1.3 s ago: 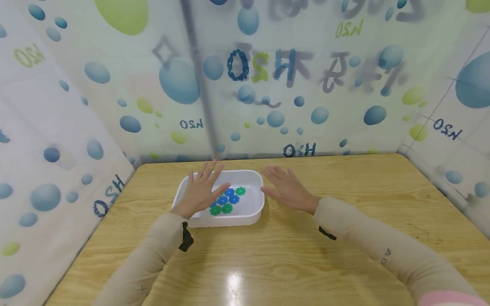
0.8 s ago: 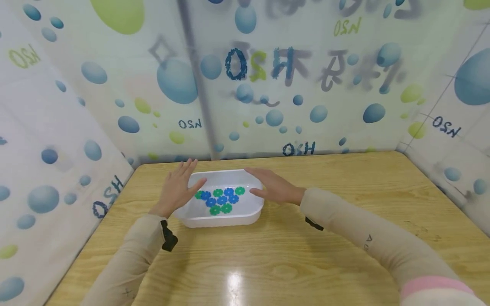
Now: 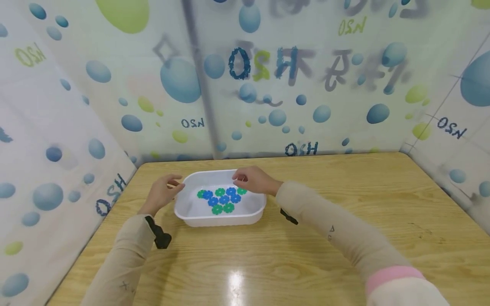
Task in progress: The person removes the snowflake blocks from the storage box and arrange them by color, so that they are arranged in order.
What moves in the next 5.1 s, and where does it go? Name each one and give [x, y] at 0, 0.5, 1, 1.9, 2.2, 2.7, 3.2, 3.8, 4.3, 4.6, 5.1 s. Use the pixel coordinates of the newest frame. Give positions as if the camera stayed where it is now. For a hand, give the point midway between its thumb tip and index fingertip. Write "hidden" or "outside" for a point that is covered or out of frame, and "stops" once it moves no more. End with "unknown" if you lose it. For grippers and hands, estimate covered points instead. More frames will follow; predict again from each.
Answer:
blue snowflake block: [236, 198] [236, 198] [236, 198] [232, 199] [231, 201] [230, 203] [230, 204] [230, 206] [236, 200] [241, 193] [265, 177]
right hand: [229, 183] [225, 186] [225, 192] [226, 202] [227, 204] [227, 205] [227, 205] [225, 204] [230, 198] [238, 191] [261, 174]

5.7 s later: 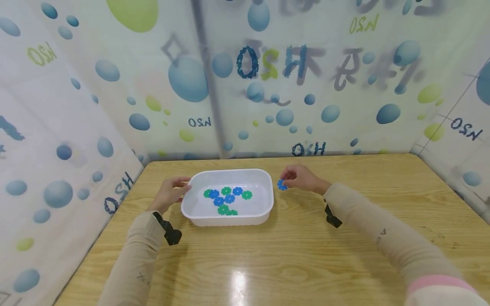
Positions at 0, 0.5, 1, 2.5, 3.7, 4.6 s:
right hand: [278, 182] [281, 187] [281, 188] [276, 175] [234, 178] [229, 187]

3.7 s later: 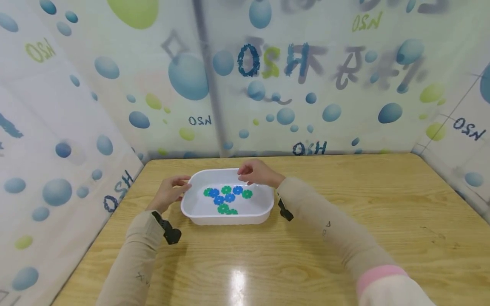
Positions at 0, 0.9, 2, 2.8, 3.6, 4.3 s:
blue snowflake block: [238, 190] [238, 190] [236, 195] [236, 197] [236, 200] [236, 201]
right hand: [235, 177] [229, 186] [229, 195] [230, 198] stops

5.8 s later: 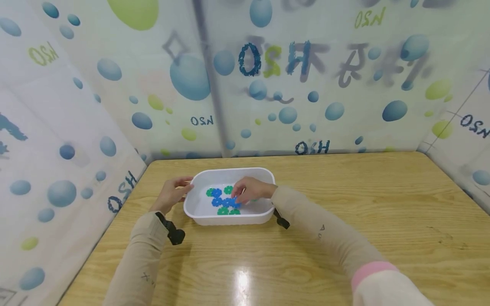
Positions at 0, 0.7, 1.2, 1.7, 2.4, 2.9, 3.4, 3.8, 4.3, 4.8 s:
blue snowflake block: [234, 202] [258, 181] [283, 174] [296, 182] [298, 191] stops
right hand: [230, 200] [255, 178] [280, 171] [293, 179] [295, 188] [296, 188] [296, 188] [296, 188] [292, 177] [269, 178]

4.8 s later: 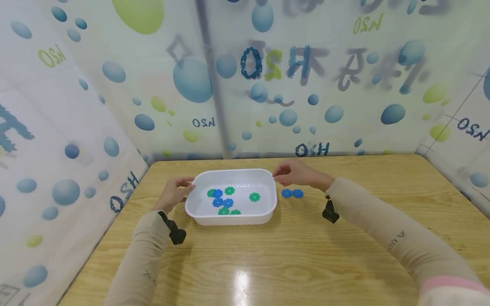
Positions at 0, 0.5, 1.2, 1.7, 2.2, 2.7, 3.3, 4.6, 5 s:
blue snowflake block: [228, 203] [228, 203] [228, 203] [228, 203] [228, 203] [226, 205] [227, 206] [235, 195] [250, 189]
right hand: [270, 179] [242, 178] [219, 190] [219, 194] [221, 201] [221, 204] [222, 207] [229, 195] [244, 188]

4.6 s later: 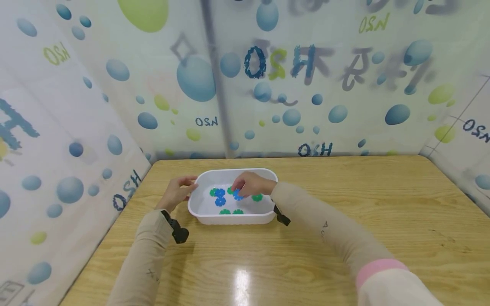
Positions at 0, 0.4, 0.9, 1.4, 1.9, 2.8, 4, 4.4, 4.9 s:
blue snowflake block: [238, 195] [253, 189] [282, 181] [304, 183] [314, 187] [313, 191] [312, 193] [312, 193] hidden
right hand: [231, 194] [247, 188] [276, 178] [299, 180] [308, 183] [307, 188] [306, 177] [282, 168] [249, 171]

